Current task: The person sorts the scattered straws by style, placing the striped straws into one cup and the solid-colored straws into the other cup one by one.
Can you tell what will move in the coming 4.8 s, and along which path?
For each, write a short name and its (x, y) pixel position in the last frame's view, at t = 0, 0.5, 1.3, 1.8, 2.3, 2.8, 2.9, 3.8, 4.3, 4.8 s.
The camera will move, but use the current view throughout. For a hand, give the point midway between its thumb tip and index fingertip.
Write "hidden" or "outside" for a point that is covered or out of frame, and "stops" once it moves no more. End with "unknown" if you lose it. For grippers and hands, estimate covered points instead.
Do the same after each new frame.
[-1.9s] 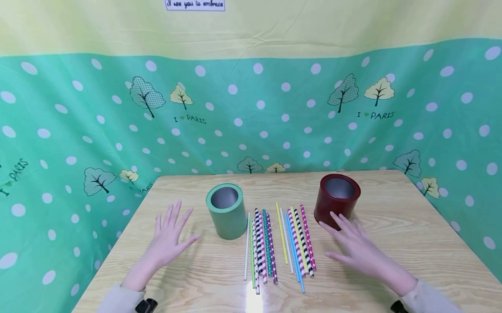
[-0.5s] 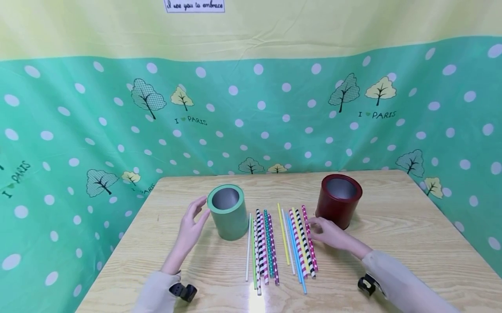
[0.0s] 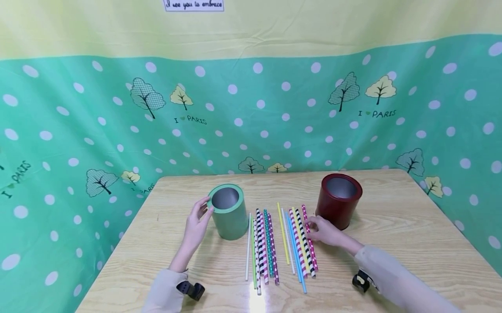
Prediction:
pink polka-dot straw: (310, 237) (311, 236) (307, 226) (294, 214) (283, 203) (272, 188) (269, 185) (250, 171) (243, 174) (235, 198)
right hand: (302, 231) (302, 233) (301, 220) (290, 208) (281, 196) (270, 186) (267, 185) (245, 172) (238, 176) (247, 185)

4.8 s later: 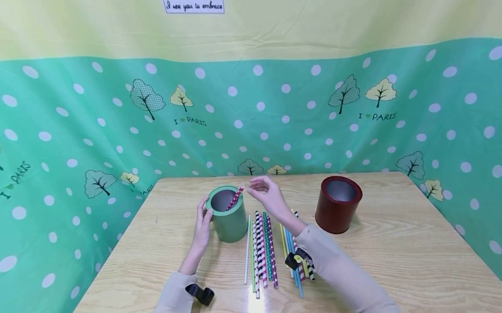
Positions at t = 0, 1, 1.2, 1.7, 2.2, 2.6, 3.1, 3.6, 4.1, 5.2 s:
black and white striped straw: (311, 273) (311, 273) (311, 273) (311, 273) (311, 273) (311, 273) (304, 244) (308, 244) (307, 244) (305, 238)
right hand: (246, 187) (274, 206) (278, 210) (286, 218) (293, 223) (295, 226) (296, 228) (296, 231) (296, 231) (298, 222)

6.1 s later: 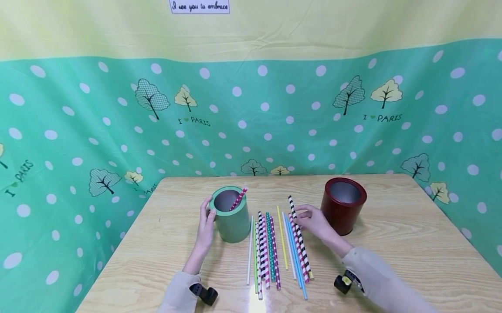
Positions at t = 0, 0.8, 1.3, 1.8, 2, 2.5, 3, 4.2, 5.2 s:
black and white striped straw: (300, 234) (283, 224) (275, 213) (267, 202) (264, 197) (261, 183) (256, 182) (238, 202) (238, 202)
right hand: (293, 215) (280, 205) (275, 196) (270, 188) (269, 184) (267, 173) (261, 175) (268, 197) (286, 216)

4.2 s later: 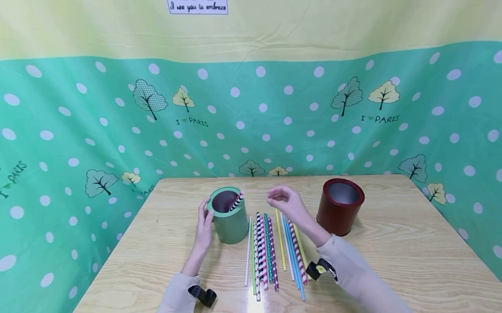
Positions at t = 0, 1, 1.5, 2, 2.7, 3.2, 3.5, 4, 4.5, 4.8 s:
thick yellow straw: (300, 244) (300, 244) (300, 244) (300, 244) (300, 244) (304, 245) (305, 245) (304, 242) (303, 234) (299, 231)
right hand: (266, 198) (284, 217) (291, 224) (293, 228) (293, 232) (292, 234) (292, 234) (293, 230) (295, 219) (294, 215)

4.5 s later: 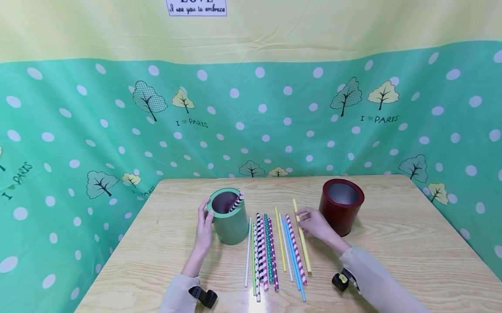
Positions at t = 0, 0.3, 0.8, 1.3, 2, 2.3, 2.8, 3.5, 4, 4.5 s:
thick yellow straw: (302, 235) (299, 231) (292, 225) (283, 218) (271, 203) (267, 196) (261, 184) (247, 182) (240, 189) (229, 194)
right hand: (295, 219) (294, 215) (290, 208) (284, 201) (274, 192) (272, 187) (265, 179) (249, 178) (244, 179) (253, 187)

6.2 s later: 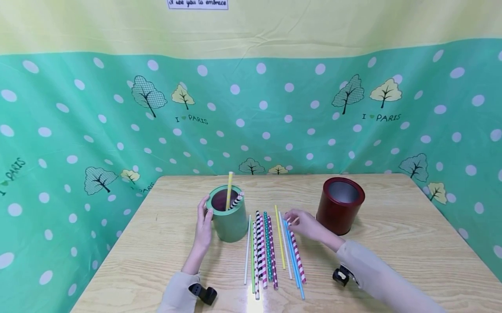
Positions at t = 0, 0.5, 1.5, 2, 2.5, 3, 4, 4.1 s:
pink and white striped straw: (296, 247) (296, 247) (297, 247) (299, 247) (299, 247) (298, 244) (290, 230) (288, 226)
right hand: (283, 225) (287, 231) (288, 238) (288, 240) (288, 240) (289, 235) (289, 216) (287, 213)

